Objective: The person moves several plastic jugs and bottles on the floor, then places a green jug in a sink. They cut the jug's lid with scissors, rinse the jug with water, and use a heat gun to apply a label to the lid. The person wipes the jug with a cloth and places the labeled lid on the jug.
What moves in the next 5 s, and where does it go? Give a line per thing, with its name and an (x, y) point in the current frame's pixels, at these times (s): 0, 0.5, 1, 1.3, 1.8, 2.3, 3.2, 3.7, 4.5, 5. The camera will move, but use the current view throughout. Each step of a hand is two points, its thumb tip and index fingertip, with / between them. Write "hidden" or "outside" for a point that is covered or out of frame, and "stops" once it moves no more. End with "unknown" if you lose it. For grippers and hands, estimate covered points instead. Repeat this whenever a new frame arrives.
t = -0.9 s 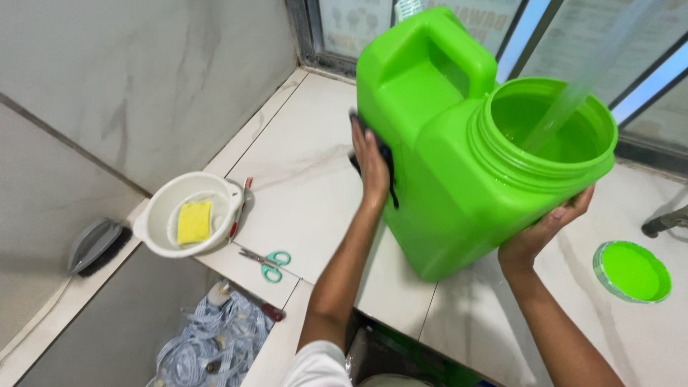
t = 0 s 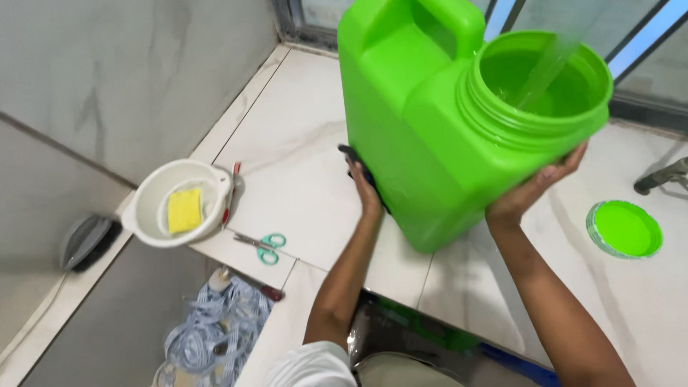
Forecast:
black and blue cloth: (362, 172) (590, 351) outside outside outside (579, 218) (668, 157) outside (541, 368) (355, 315)
green lid with printed seal: (625, 229) (625, 229) (625, 229) (625, 229) (625, 229) (625, 229) (605, 240) (531, 238) (354, 294) (266, 311)
left hand: (357, 160)/(350, 150) (417, 260)/(434, 250) (475, 249)/(484, 256) (501, 258)/(497, 258) (480, 232)/(514, 251) (453, 273)/(448, 261) (577, 269)/(579, 259) (480, 245)/(483, 244) (315, 305)/(316, 298) (234, 335)/(236, 327)
right hand: (550, 173)/(579, 139) (448, 272)/(453, 233) (518, 260)/(511, 257) (566, 250)/(560, 243) (577, 208)/(574, 199) (499, 193)/(513, 176) (554, 146)/(558, 130) (618, 260)/(624, 237) (488, 306)/(498, 282) (367, 252)/(371, 227)

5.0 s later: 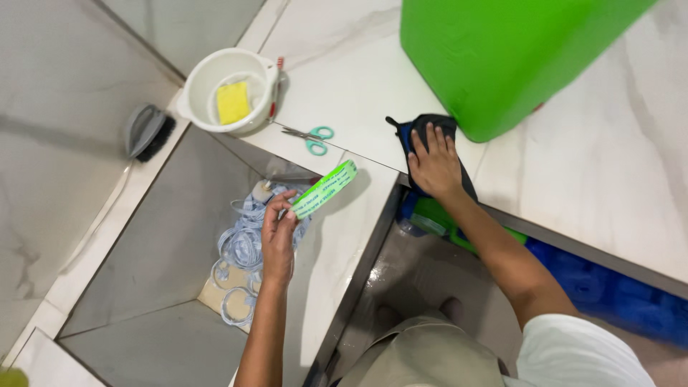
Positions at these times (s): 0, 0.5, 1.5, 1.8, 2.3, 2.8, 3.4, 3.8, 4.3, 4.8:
black and blue cloth: (432, 154) (341, 124) (570, 80) stops
green lid with printed seal: (324, 189) (263, 231) (372, 61) (370, 71) (401, 77) (381, 127) (331, 53) outside outside outside
left hand: (292, 214)/(293, 208) (229, 247)/(237, 240) (345, 77)/(355, 56) (338, 89)/(345, 66) (355, 76)/(372, 66) (342, 123)/(354, 105) (275, 73)/(291, 31) outside outside outside
right hand: (413, 155)/(417, 130) (339, 109)/(342, 86) outside outside outside outside outside (520, 4)/outside (539, 19)/outside outside

